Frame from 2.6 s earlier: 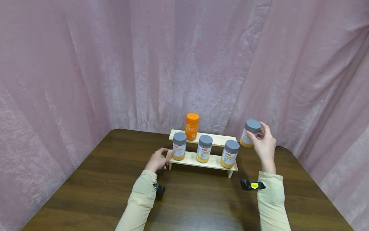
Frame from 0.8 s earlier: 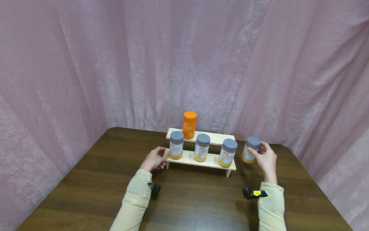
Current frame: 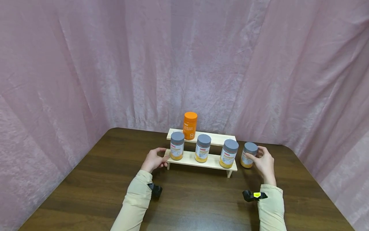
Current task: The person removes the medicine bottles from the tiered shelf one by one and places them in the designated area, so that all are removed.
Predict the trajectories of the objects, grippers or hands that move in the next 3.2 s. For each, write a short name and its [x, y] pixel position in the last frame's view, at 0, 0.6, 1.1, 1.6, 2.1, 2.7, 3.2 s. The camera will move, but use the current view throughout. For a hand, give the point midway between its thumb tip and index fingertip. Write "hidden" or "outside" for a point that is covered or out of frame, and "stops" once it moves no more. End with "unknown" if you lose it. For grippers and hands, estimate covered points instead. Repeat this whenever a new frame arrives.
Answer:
right hand: [249, 149] [249, 150] [248, 150] [250, 149] [253, 143] [252, 136] [231, 126]

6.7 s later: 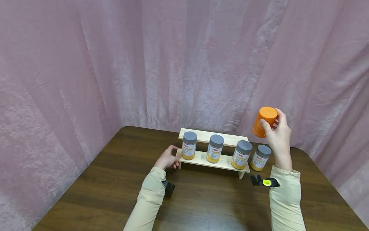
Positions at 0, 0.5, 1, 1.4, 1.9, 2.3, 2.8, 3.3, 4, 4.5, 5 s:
orange medicine bottle: [265, 122] [271, 130] [278, 135] [287, 137] [295, 145] [289, 152] [284, 157] [281, 159] stops
right hand: [266, 113] [272, 123] [279, 128] [287, 130] [297, 138] [290, 146] [285, 151] [283, 151] [281, 153] stops

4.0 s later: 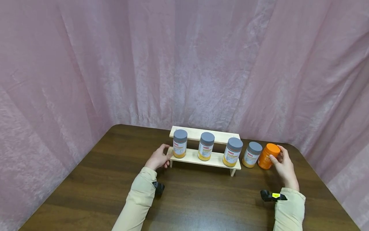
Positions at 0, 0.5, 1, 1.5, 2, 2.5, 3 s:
right hand: [272, 150] [270, 149] [270, 151] [271, 145] [265, 134] [250, 133] [233, 139]

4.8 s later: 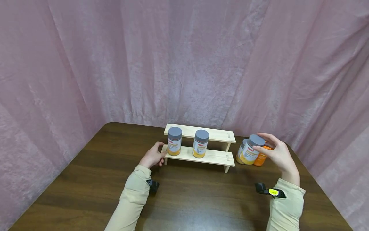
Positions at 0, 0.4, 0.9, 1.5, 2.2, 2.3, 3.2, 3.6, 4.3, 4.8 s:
gray-capped yellow medicine bottle: [252, 150] [264, 151] [281, 153] [286, 162] [285, 164] [285, 164] [281, 160] stops
right hand: [252, 140] [265, 140] [283, 143] [291, 153] [289, 157] [289, 158] [290, 150] [284, 143] [265, 135] [254, 131]

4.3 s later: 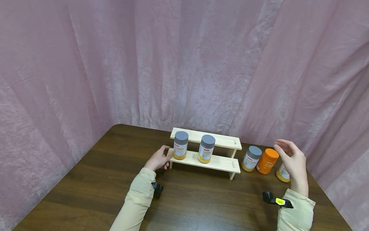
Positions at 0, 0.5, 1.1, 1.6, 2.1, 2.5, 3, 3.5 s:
gray-capped yellow medicine bottle: [206, 149] [206, 149] [206, 149] [206, 149] [206, 149] [206, 149] [214, 147] [229, 143]
right hand: [272, 142] [260, 138] [236, 138] [220, 141] [207, 144] [206, 144] [214, 142] [230, 139]

